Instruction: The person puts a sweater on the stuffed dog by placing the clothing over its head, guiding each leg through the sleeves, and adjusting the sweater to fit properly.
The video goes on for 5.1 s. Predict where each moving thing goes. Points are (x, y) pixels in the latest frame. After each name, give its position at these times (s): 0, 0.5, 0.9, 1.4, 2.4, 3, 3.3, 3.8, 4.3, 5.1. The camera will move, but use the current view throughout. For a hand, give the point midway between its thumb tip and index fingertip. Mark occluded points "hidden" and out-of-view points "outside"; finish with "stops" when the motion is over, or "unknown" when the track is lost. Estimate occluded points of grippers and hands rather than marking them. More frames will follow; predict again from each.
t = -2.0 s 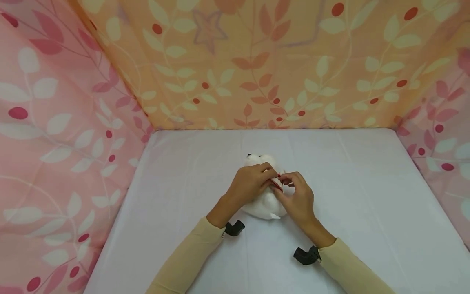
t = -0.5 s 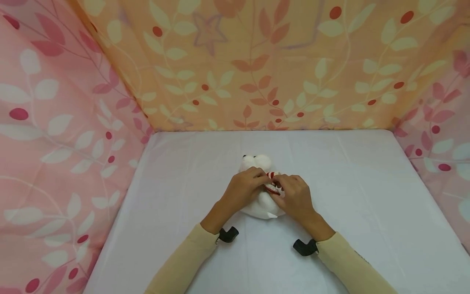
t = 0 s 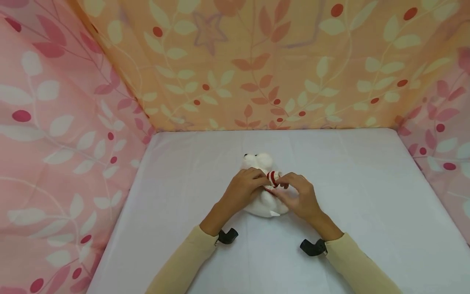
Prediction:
white stuffed dog: (263, 186) (265, 186) (265, 186) (266, 186) (265, 188) (264, 188) (265, 187) (268, 187) (270, 185) (275, 184)
red and white striped sweater: (272, 180) (272, 184) (275, 184) (269, 185) (262, 188) (261, 187) (264, 183) (266, 181) (267, 178) (273, 179)
left hand: (269, 187) (270, 189) (273, 190) (260, 188) (274, 177) (268, 175) (266, 171) (264, 165) (263, 184) (253, 176)
right hand: (279, 184) (281, 180) (281, 183) (284, 180) (283, 183) (282, 184) (284, 188) (288, 188) (289, 181) (299, 175)

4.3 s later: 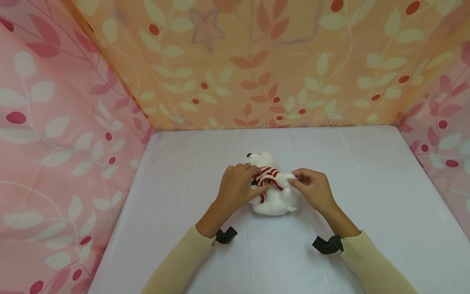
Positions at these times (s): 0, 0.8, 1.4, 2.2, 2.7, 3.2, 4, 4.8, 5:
white stuffed dog: (270, 185) (275, 183) (279, 184) (276, 189) (278, 187) (279, 187) (274, 169) (267, 174) (271, 176)
red and white striped sweater: (267, 177) (272, 178) (278, 178) (275, 184) (278, 180) (279, 180) (274, 183) (271, 193) hidden
left hand: (263, 183) (252, 176) (261, 180) (262, 179) (258, 177) (262, 174) (267, 170) (259, 173) (261, 176)
right hand: (289, 180) (299, 174) (299, 174) (287, 178) (292, 178) (292, 176) (283, 174) (278, 172) (275, 181)

